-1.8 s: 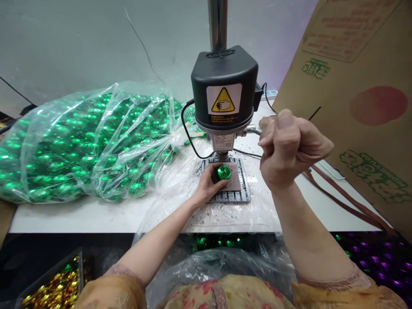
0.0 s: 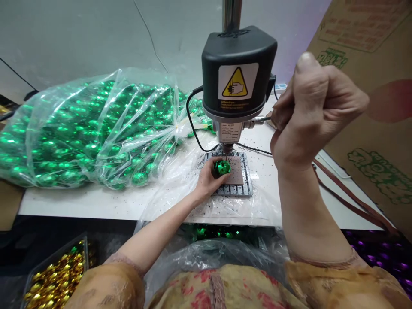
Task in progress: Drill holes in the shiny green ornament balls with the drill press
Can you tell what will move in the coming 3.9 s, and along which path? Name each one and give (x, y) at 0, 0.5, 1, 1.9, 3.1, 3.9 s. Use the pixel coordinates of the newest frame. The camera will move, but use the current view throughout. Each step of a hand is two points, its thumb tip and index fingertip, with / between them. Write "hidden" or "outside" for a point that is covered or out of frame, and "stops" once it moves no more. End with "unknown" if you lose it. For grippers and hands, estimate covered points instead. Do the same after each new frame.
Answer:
shiny green ornament ball: hidden hidden hidden (213, 163) (227, 165) (227, 167)
metal drill press lever: (269, 118) (267, 121) (266, 114) (272, 116) (272, 120) (266, 127)
left hand: (228, 173)/(222, 160) (202, 223)/(207, 217) (194, 129)/(199, 125) (215, 167)/(214, 154) (231, 173)/(227, 157) (231, 174)/(227, 157)
right hand: (306, 59)/(278, 113) (309, 62)/(278, 111) (304, 68)/(276, 110) (311, 69)/(279, 117) (297, 99)/(275, 136) (283, 132)/(271, 159)

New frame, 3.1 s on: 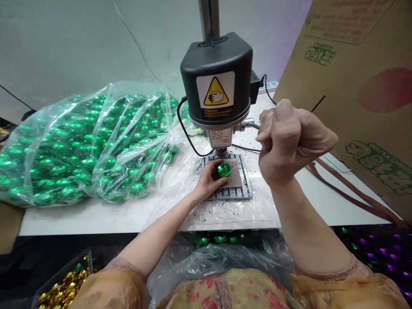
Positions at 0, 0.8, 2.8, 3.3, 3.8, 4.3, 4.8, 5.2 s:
shiny green ornament ball: hidden hidden hidden hidden hidden (175, 178) (176, 181) (198, 180)
shiny green ornament ball: hidden hidden hidden hidden hidden (165, 171) (169, 169) (175, 172)
metal drill press lever: (257, 126) (254, 131) (248, 113) (248, 111) (251, 118) (252, 122) stops
right hand: (278, 104)/(263, 141) (270, 136)/(263, 163) (279, 67)/(258, 111) (277, 70)/(261, 114) (276, 81)/(261, 119) (278, 82)/(259, 119) (280, 83)/(259, 122) (283, 81)/(262, 122)

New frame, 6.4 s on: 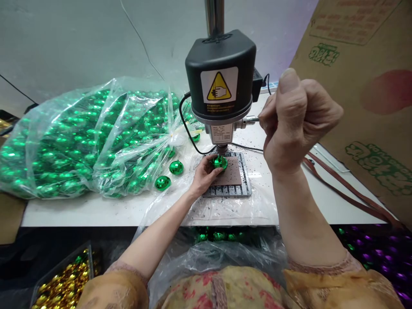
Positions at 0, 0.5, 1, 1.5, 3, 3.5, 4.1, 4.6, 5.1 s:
shiny green ornament ball: (176, 167) (176, 167) (176, 167) (176, 167) (176, 169) (210, 173) (218, 165) (224, 165) (225, 165)
left hand: (223, 167)/(217, 155) (229, 174)/(222, 160) (229, 174)/(221, 160) (229, 174)/(222, 160) (182, 172)/(181, 165) (213, 175)/(209, 160) (220, 171)/(217, 158) (228, 171)/(221, 159) (229, 172)/(222, 160)
right hand: (287, 72)/(264, 119) (289, 73)/(266, 120) (278, 109)/(262, 141) (271, 127)/(264, 156) (285, 69)/(263, 116) (286, 68)/(264, 118) (285, 71)/(264, 118) (284, 67)/(264, 118) (279, 99)/(262, 138)

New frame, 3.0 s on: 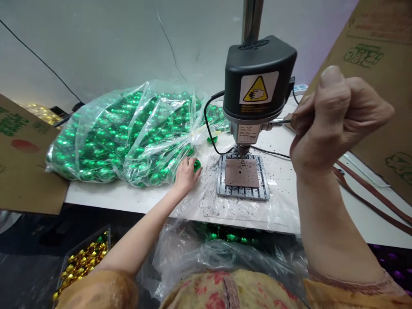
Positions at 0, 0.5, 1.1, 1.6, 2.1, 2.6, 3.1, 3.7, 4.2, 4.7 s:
shiny green ornament ball: (195, 165) (231, 170) (239, 164) (245, 164) (246, 164) (245, 165) (245, 165) (244, 165) (217, 245) hidden
metal drill press lever: (288, 121) (292, 118) (299, 118) (297, 117) (294, 120) (290, 123) (288, 128) (292, 119) (298, 117) (302, 121)
left hand: (199, 169)/(199, 162) (231, 173)/(228, 159) (237, 171)/(235, 158) (245, 172)/(239, 159) (247, 173)/(240, 160) (247, 173)/(240, 160) (247, 173)/(240, 160) (246, 171)/(239, 160) (215, 256)/(220, 237) (230, 257)/(230, 231)
right hand: (328, 71)/(298, 115) (329, 71)/(299, 118) (329, 73)/(299, 117) (327, 69)/(299, 117) (318, 100)/(294, 137) (311, 115)/(292, 147) (300, 132)/(295, 159) (320, 94)/(296, 132) (334, 62)/(297, 111) (334, 55)/(297, 109)

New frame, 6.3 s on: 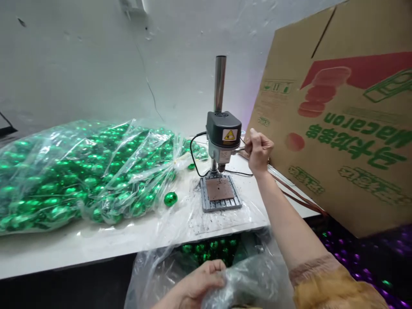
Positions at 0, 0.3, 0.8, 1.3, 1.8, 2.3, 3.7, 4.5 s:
shiny green ornament ball: (170, 199) (170, 199) (170, 199) (175, 194) (208, 190) (208, 191) (218, 183) (219, 184)
open clear plastic bag of green balls: (209, 268) (207, 265) (218, 262) stops
left hand: (229, 285)/(224, 278) (235, 303)/(236, 297) (204, 238)/(206, 228) (176, 197)/(175, 188) (203, 183)/(202, 180) (203, 184)/(203, 181) (224, 187)/(216, 178) (224, 187)/(218, 179)

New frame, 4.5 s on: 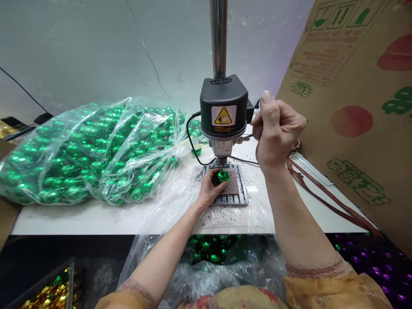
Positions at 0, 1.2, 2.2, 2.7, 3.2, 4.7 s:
shiny green ornament ball: (222, 177) (223, 176) (214, 187) hidden hidden hidden
shiny green ornament ball: (196, 152) (196, 152) (196, 152) (196, 152) hidden (221, 175)
metal drill press lever: (252, 136) (250, 145) (251, 136) (250, 136) (251, 131) (255, 136)
left hand: (228, 181)/(221, 169) (228, 181)/(222, 170) (220, 194)/(217, 184) (188, 203)/(197, 201) unknown
right hand: (267, 92)/(252, 125) (260, 151)/(255, 170) (264, 93)/(253, 124) (266, 93)/(253, 125) (263, 96)/(250, 125) (267, 96)/(253, 127)

